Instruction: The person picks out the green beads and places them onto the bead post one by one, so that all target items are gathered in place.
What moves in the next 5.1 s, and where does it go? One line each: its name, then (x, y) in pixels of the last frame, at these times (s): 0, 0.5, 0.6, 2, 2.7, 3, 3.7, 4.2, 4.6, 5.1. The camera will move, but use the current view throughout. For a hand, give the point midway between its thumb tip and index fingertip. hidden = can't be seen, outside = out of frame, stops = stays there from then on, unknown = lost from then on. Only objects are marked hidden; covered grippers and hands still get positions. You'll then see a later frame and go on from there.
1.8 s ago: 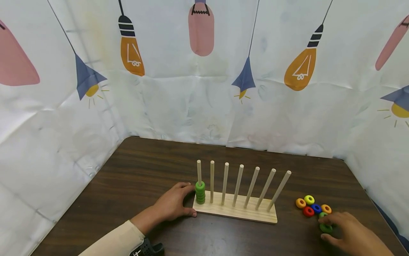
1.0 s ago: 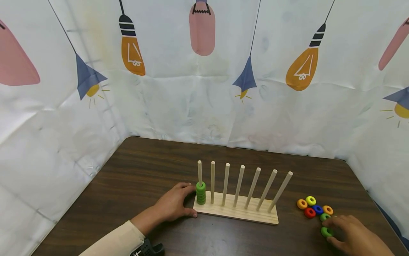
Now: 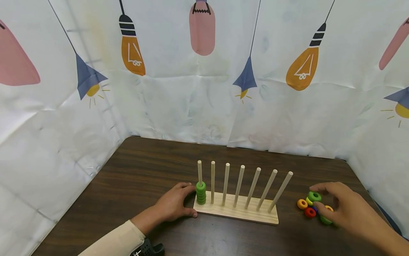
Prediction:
green wooden bead: (314, 197) (311, 182) (310, 180) (288, 170) (275, 167) (270, 167) (258, 165) (253, 163) (248, 163) (241, 163)
right hand: (310, 201) (306, 187) (305, 186) (283, 175) (268, 170) (262, 170) (251, 169) (244, 165) (240, 167) (233, 166)

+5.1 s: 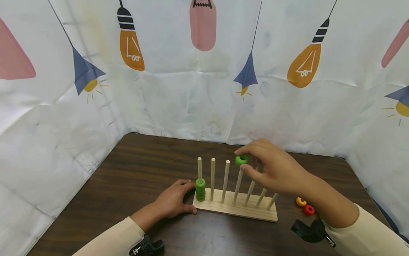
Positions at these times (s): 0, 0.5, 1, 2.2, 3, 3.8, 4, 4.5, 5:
green wooden bead: (242, 161) (233, 160) (224, 158) (202, 157) (199, 157) (200, 179) stops
right hand: (233, 163) (225, 163) (215, 162) (194, 159) (190, 160) (238, 158) (253, 160) (293, 167) (314, 185)

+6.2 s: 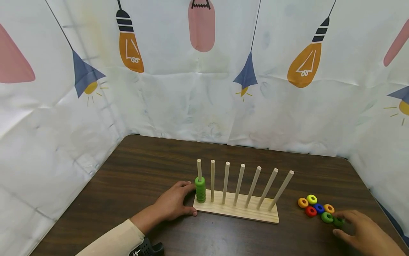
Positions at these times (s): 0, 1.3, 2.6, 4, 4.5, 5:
green wooden bead: (339, 221) (335, 199) (309, 172) (284, 169) (274, 168) (263, 167)
right hand: (331, 230) (329, 205) (302, 177) (276, 172) (268, 171) (257, 171)

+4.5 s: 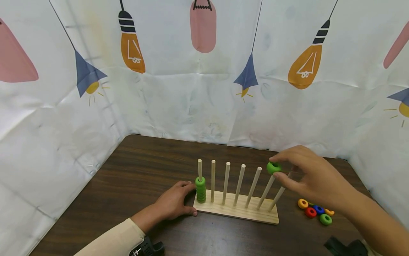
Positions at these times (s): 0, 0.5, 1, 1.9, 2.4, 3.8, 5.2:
green wooden bead: (274, 169) (263, 167) (255, 166) (241, 163) (234, 161) (205, 158) (200, 177)
right hand: (268, 171) (258, 171) (250, 169) (235, 167) (229, 166) (198, 164) (245, 167)

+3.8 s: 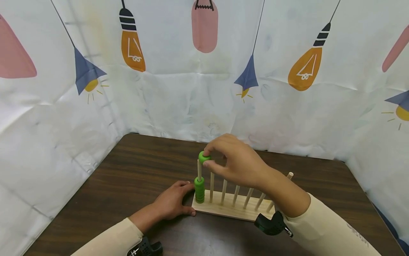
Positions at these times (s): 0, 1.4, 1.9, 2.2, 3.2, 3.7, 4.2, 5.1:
green wooden bead: (204, 158) (199, 177) stops
green wooden bead: (325, 221) (325, 221) (325, 221) (325, 221) (325, 221) (325, 221) (325, 221) (326, 210)
right hand: (198, 164) (245, 168) (273, 167) (293, 169) (321, 208) (322, 229) (320, 230) (320, 215)

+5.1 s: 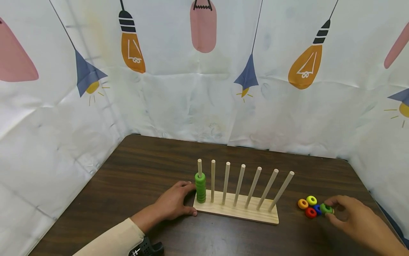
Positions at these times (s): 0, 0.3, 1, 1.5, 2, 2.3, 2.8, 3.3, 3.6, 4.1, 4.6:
green wooden bead: (327, 209) (324, 194) (311, 172) (301, 169) (286, 168) (279, 166) (267, 164) (257, 164) (251, 162) (241, 161) (231, 160)
right hand: (323, 214) (320, 199) (308, 179) (298, 175) (281, 173) (273, 172) (262, 170) (251, 169) (245, 168) (235, 166) (225, 165)

